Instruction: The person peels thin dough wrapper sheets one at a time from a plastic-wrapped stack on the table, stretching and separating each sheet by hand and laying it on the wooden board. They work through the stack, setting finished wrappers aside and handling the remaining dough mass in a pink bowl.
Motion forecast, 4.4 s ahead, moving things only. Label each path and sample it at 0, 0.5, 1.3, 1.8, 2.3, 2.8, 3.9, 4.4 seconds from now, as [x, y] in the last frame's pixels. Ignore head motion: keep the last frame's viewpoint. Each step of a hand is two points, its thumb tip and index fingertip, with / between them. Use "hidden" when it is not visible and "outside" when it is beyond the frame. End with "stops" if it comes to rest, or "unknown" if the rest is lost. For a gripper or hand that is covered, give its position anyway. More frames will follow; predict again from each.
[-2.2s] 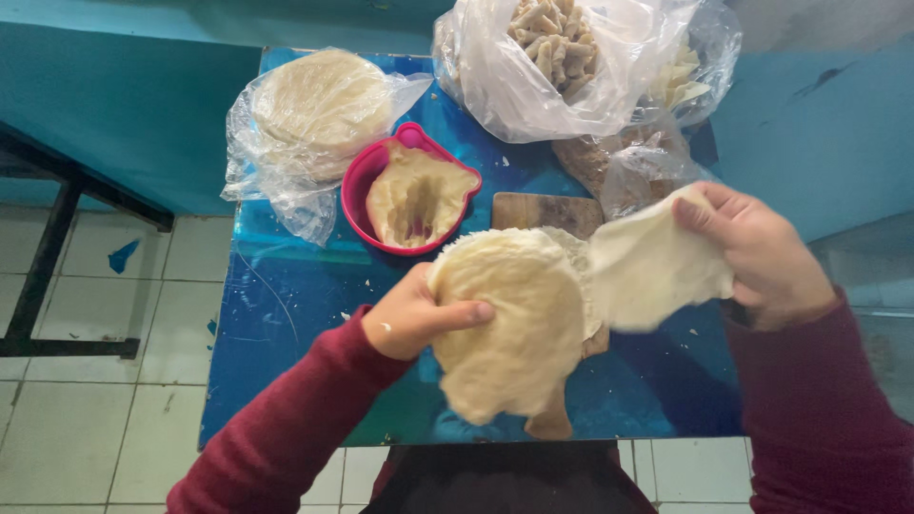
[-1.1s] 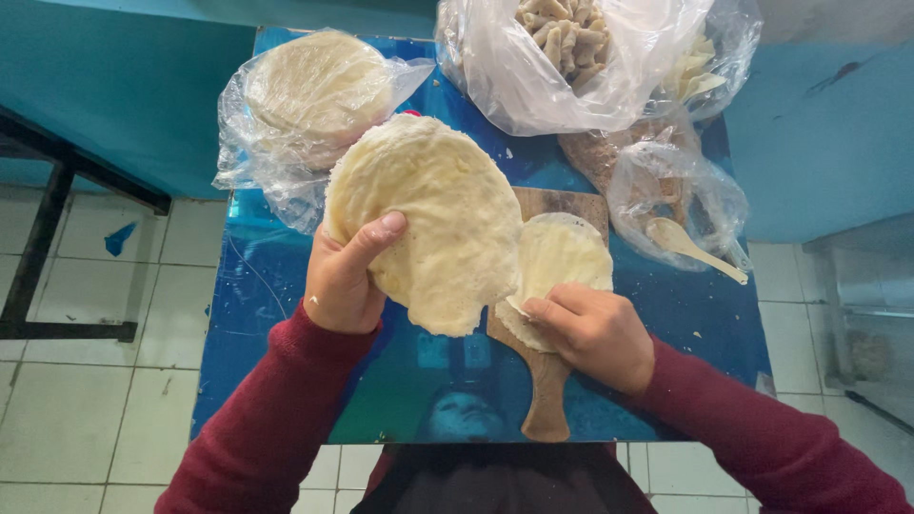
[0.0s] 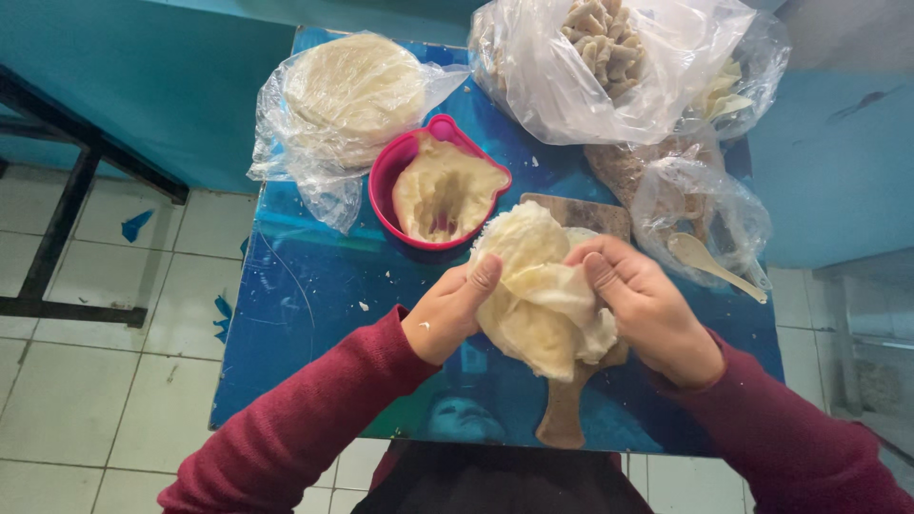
stack of round dough wrappers: [523, 286] [527, 348] [481, 367] [447, 307] [448, 287] [517, 269] [519, 252] [519, 263]
thin dough wrapper sheet: [564, 297] [585, 341] [665, 292] [593, 283] [588, 287] [594, 268] stops
left hand: [490, 259]/[535, 274] [530, 327]/[548, 322] [473, 354]/[488, 355] [426, 278]/[457, 258] [428, 260]/[455, 239] [476, 251]/[519, 250] [513, 313]/[533, 281] [518, 303]/[517, 261]
right hand: [586, 265]/[566, 270] [566, 324]/[570, 320] [696, 213]/[672, 236] [547, 323]/[558, 298] [536, 339]/[550, 328] [561, 338]/[577, 319] [526, 301]/[545, 283] [544, 274]/[543, 267]

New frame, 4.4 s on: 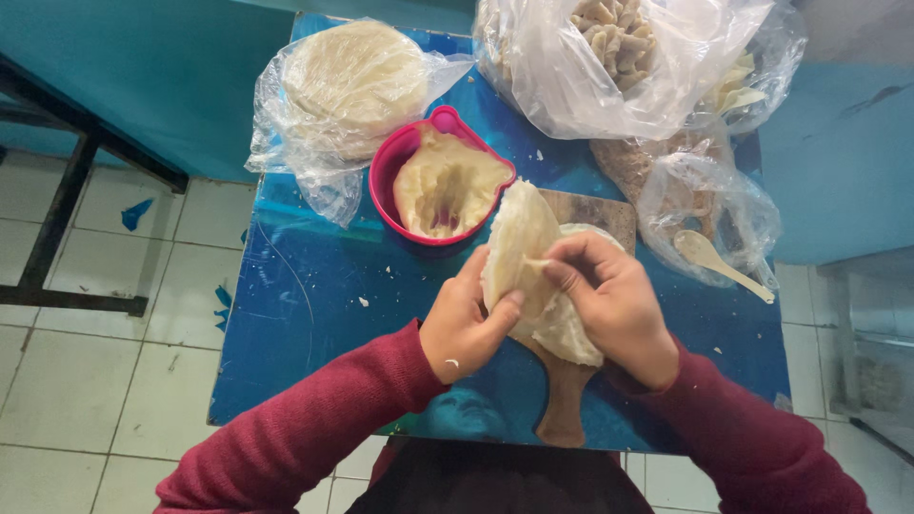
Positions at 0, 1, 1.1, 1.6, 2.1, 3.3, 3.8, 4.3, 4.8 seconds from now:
stack of round dough wrappers: [521, 257] [585, 293] [582, 278] [528, 240] [528, 239] [528, 282] [529, 274] [513, 267] [516, 272]
torn dough wrapper sheet: hidden hidden hidden hidden hidden [567, 258] [683, 225] [677, 298] [623, 274]
left hand: [520, 297]/[520, 255] [521, 337]/[481, 238] [498, 283]/[527, 227] [492, 254]/[540, 241] [491, 281]/[540, 267] [505, 281]/[507, 240] [472, 275]/[478, 234] [457, 280]/[466, 234] [475, 288]/[475, 236]
right hand: [547, 268]/[546, 261] [666, 251]/[636, 203] [668, 238]/[635, 193] [567, 298]/[572, 280] [530, 302]/[536, 278] [574, 264]/[583, 260] [770, 198]/[740, 191] [655, 325]/[656, 265] [639, 306]/[624, 309]

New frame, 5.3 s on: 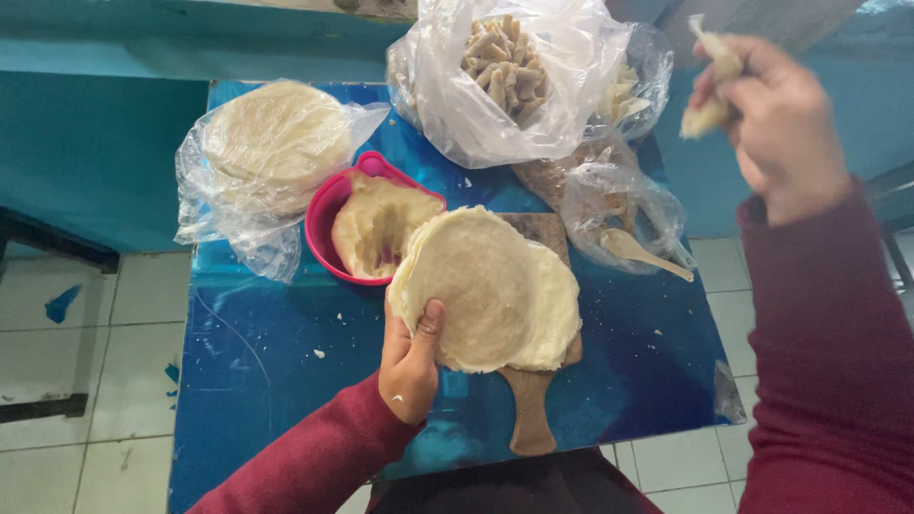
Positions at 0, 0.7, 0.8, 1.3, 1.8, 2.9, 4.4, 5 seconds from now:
stack of round dough wrappers: [464, 288] [476, 274] [474, 270] [467, 265] [475, 276] [405, 253] [429, 258] [468, 262]
thin dough wrapper sheet: hidden hidden hidden hidden [505, 272] [672, 230] [545, 306] [575, 332]
left hand: [434, 304]/[426, 256] [418, 283]/[457, 253] [423, 288]/[462, 254] [461, 307]/[465, 261] [478, 310]/[470, 260] [353, 280]/[353, 228] [392, 278]/[393, 231] [458, 312]/[457, 246]
right hand: [727, 74]/[704, 48] [611, 99]/[619, 96] [557, 213]/[562, 204] [487, 335]/[484, 315] [518, 245]/[515, 235] [651, 202]/[632, 197] [559, 290]/[545, 226] [494, 327]/[493, 312]

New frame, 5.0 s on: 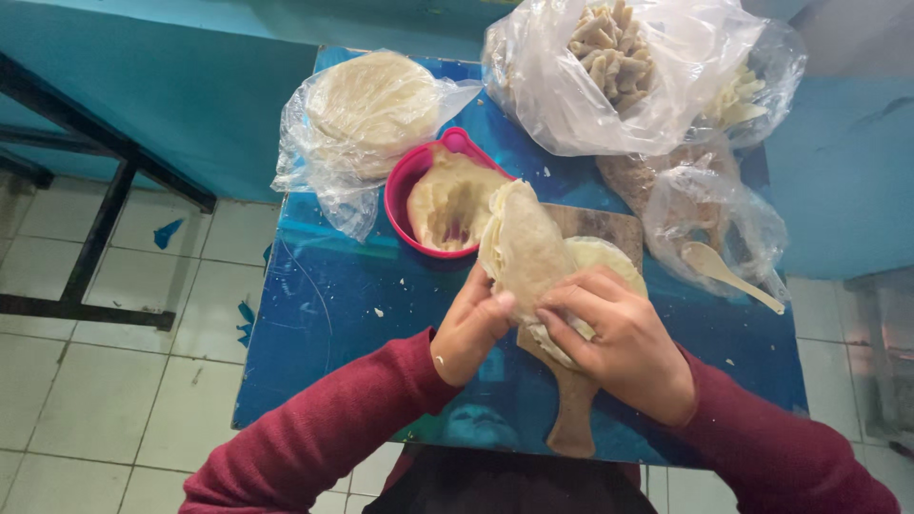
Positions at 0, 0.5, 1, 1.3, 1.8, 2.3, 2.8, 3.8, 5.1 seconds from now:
stack of round dough wrappers: [523, 250] [532, 243] [525, 247] [529, 252] [534, 276] [512, 238] [505, 242] [458, 213] [537, 243]
thin dough wrapper sheet: hidden hidden [562, 271] [562, 273] [585, 264] [616, 220] [751, 210] [591, 300] [611, 359]
left hand: [504, 300]/[514, 233] [532, 310]/[531, 237] [527, 300]/[529, 238] [531, 305]/[534, 244] [508, 291]/[522, 237] [475, 279]/[486, 215] [446, 263]/[460, 208] [417, 247]/[421, 192] [530, 312]/[543, 260]
right hand: [539, 321]/[539, 306] [553, 310]/[551, 293] [583, 262]/[572, 263] [553, 286]/[569, 254] [618, 214]/[601, 229] [687, 188]/[665, 190] [879, 148]/[850, 167] [604, 247]/[601, 251] [554, 305]/[561, 283]

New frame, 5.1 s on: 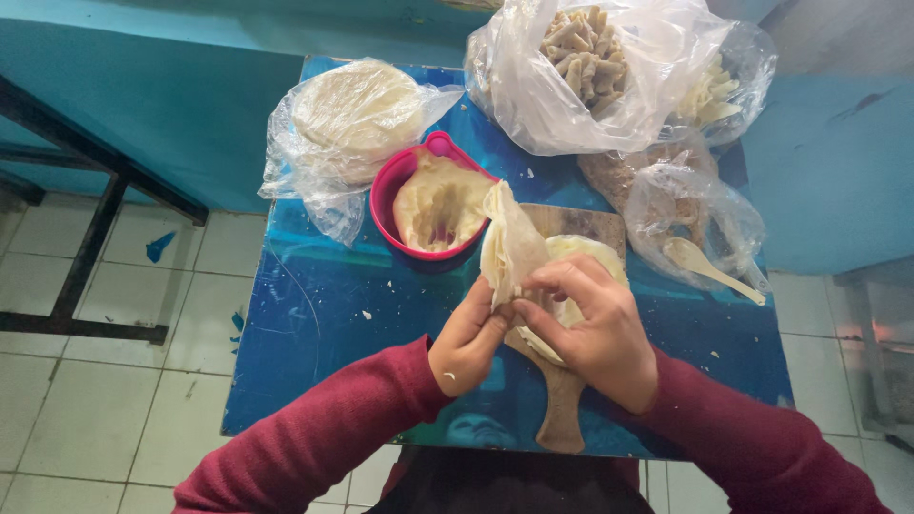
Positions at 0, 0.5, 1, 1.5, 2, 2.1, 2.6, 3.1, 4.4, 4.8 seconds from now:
stack of round dough wrappers: [510, 246] [500, 249] [503, 253] [505, 277] [492, 275] [496, 279] [500, 300] [501, 300] [469, 256] [479, 272]
torn dough wrapper sheet: hidden [532, 274] [542, 278] [551, 287] [568, 269] [562, 293] [554, 289] [540, 284] [645, 264] [632, 251]
left hand: [507, 313]/[518, 262] [507, 289]/[505, 240] [504, 290]/[512, 250] [491, 293]/[501, 252] [464, 277]/[473, 238] [471, 290]/[481, 247] [494, 291]/[502, 256] [483, 295]/[501, 264] [396, 236]/[431, 208] [414, 251]/[448, 226]
right hand: [526, 305]/[532, 283] [544, 271]/[538, 265] [550, 252]/[547, 249] [564, 237]/[551, 244] [591, 229]/[572, 231] [566, 260]/[547, 262] [532, 293]/[551, 266] [537, 279]/[557, 280] [670, 262]/[671, 243] [642, 253]/[635, 242]

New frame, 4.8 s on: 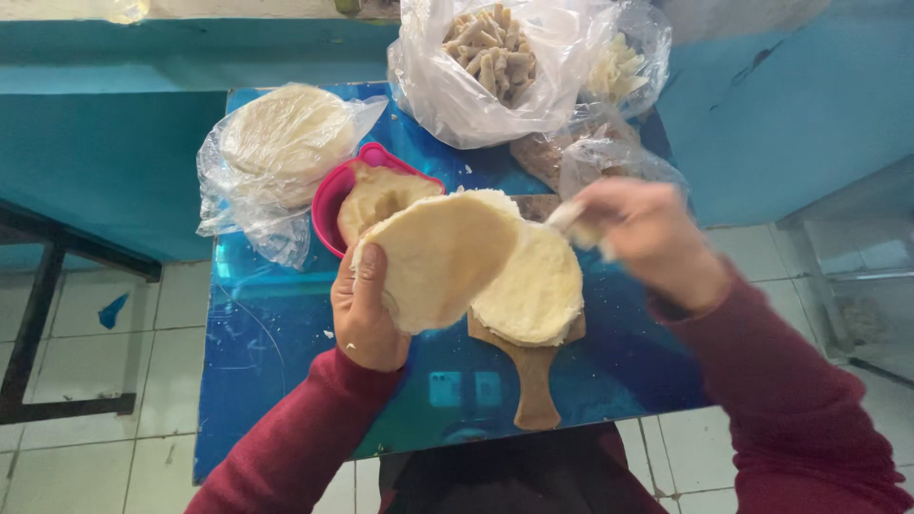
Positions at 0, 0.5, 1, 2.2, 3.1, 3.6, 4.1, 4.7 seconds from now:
stack of round dough wrappers: [436, 260] [421, 246] [433, 247] [445, 265] [458, 257] [455, 269] [462, 271] [469, 280]
torn dough wrapper sheet: [574, 217] [636, 40] [604, 58] hidden hidden hidden hidden hidden
thin dough wrapper sheet: hidden hidden hidden hidden [477, 284] [489, 258] [498, 249] [487, 287]
left hand: [369, 249]/[399, 222] [366, 237]/[394, 208] [374, 230]/[409, 208] [437, 312]/[428, 230] [455, 300]/[442, 225] [453, 297]/[445, 225] [449, 281]/[461, 239] [474, 310]/[467, 250]
right hand: [583, 217]/[576, 208] [639, 44]/[628, 8] [581, 57]/[578, 44] [469, 329]/[468, 309] [466, 297]/[474, 262] [477, 281]/[489, 253] [483, 281]/[502, 234] [480, 300]/[499, 289]

